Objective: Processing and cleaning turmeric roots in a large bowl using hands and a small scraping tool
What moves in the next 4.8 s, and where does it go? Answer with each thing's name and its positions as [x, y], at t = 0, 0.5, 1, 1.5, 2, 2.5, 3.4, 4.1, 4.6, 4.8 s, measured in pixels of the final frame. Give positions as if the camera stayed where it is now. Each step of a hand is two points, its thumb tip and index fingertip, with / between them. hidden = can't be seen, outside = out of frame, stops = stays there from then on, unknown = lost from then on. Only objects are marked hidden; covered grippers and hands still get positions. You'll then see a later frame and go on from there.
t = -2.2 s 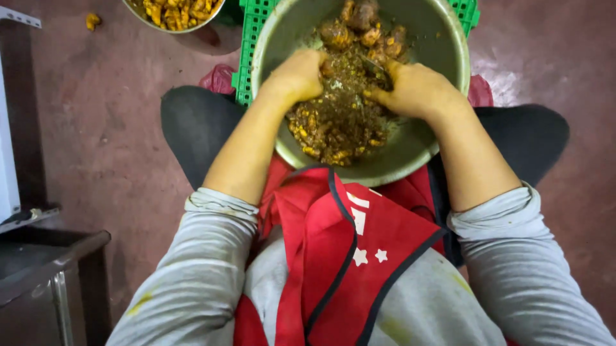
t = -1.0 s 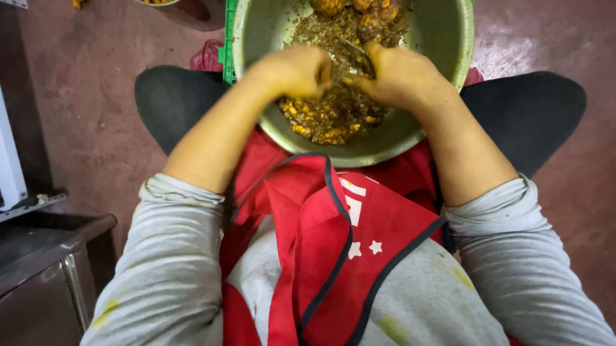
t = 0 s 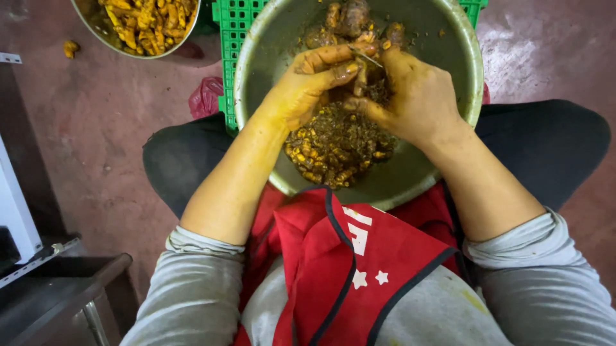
small knife with dark handle: [372, 60] [366, 84] [376, 58] [365, 87] [367, 75] [373, 58] [360, 91] [368, 66] [362, 72] [363, 75]
left hand: [355, 71]/[371, 52] [357, 62]/[371, 45] [348, 56]/[361, 37] [351, 60]/[364, 45] [357, 62]/[365, 50] [347, 57]/[361, 34] [356, 67]/[368, 50] [353, 64]/[366, 45] stops
right hand: [352, 100]/[384, 70] [363, 97]/[384, 88] [379, 74]/[379, 60] [351, 103]/[380, 82] [351, 101]/[377, 70] [376, 78]/[376, 62] [350, 104]/[377, 86] [347, 102]/[373, 63] [351, 103]/[372, 69] [347, 102]/[374, 73]

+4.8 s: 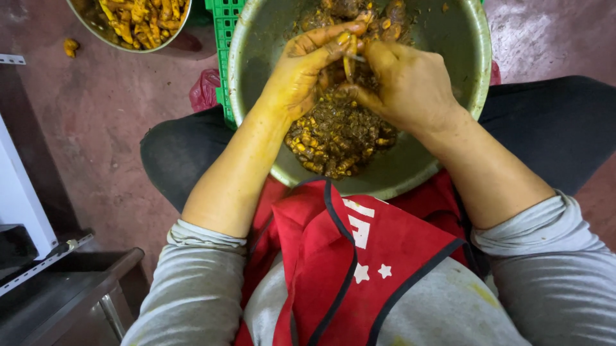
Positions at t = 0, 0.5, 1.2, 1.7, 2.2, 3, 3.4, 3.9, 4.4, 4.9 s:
small knife with dark handle: [359, 59] [357, 55] [361, 53] [359, 66] [356, 71] [371, 45] [377, 32] [374, 39] [362, 46] [363, 61]
slender turmeric root: [349, 58] [350, 58] [347, 51] [348, 50] [351, 51] [345, 44] [340, 45] [354, 32] [354, 48] [353, 47]
left hand: [349, 47]/[361, 25] [349, 45]/[359, 27] [342, 41]/[356, 21] [347, 42]/[358, 21] [347, 45]/[360, 22] [339, 35]/[350, 12] [341, 37]/[336, 23] [332, 24]/[349, 26] [345, 40]/[349, 41] [347, 42]/[354, 38]
right hand: [344, 89]/[371, 56] [344, 87]/[369, 56] [350, 83]/[366, 48] [351, 75]/[376, 66] [348, 86]/[374, 66] [360, 65]/[383, 59] [355, 62]/[367, 27] [363, 55]/[365, 36] [348, 74]/[372, 47] [352, 74]/[378, 64]

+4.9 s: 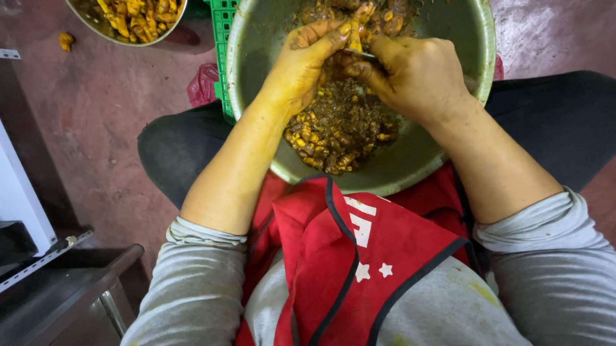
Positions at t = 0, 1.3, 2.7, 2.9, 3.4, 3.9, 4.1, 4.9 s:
slender turmeric root: [354, 40] [354, 45] [351, 51] [352, 48] [351, 52] [350, 55] [353, 48] [349, 42]
left hand: [349, 34]/[355, 30] [349, 33]/[348, 30] [350, 29]/[350, 30] [348, 29]/[347, 28] [349, 34]/[357, 28] [351, 28]/[351, 32] [347, 27]/[359, 19] [344, 23]/[348, 20]
right hand: [354, 68]/[380, 57] [351, 74]/[383, 56] [348, 74]/[371, 44] [354, 72]/[372, 56] [347, 75]/[366, 45] [351, 78]/[371, 54] [350, 73]/[367, 44] [348, 81]/[371, 46]

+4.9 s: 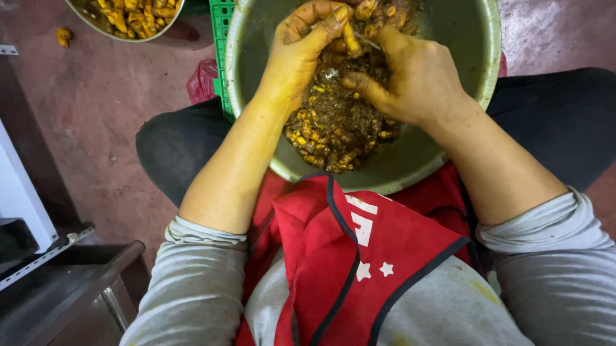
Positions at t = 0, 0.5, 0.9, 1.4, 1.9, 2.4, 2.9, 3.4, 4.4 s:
small knife with dark handle: [372, 44] [368, 47] [367, 36] [367, 43] [365, 47] [354, 45] [354, 53] [362, 52] [356, 55]
slender turmeric root: [350, 37] [354, 45] [353, 46] [352, 48] [343, 48] [346, 55] [349, 59] [344, 44] [347, 43]
left hand: [345, 17]/[349, 14] [349, 28]/[349, 24] [349, 25]/[349, 19] [351, 25]/[352, 24] [348, 24]/[348, 21] [351, 27]/[348, 29] [352, 28]/[344, 33] [343, 21]/[343, 19] [350, 25]/[361, 9]
right hand: [349, 77]/[373, 41] [356, 69]/[376, 54] [350, 75]/[376, 41] [354, 71]/[377, 51] [360, 65]/[372, 54] [343, 80]/[369, 44] [347, 76]/[373, 55] [347, 72]/[376, 58] [348, 75]/[371, 59]

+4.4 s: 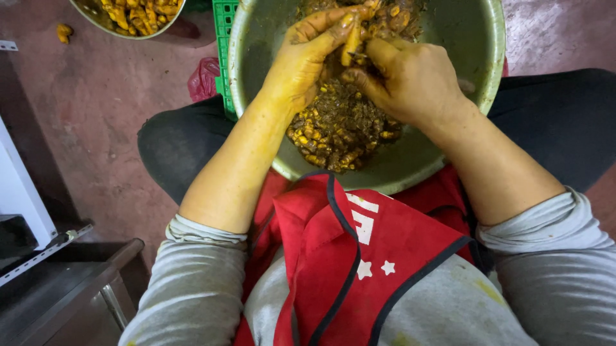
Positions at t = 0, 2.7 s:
small knife with dark handle: [361, 55] [358, 89]
left hand: [354, 24]/[366, 8] [278, 5]/[321, 6]
right hand: [352, 75]/[375, 58] outside

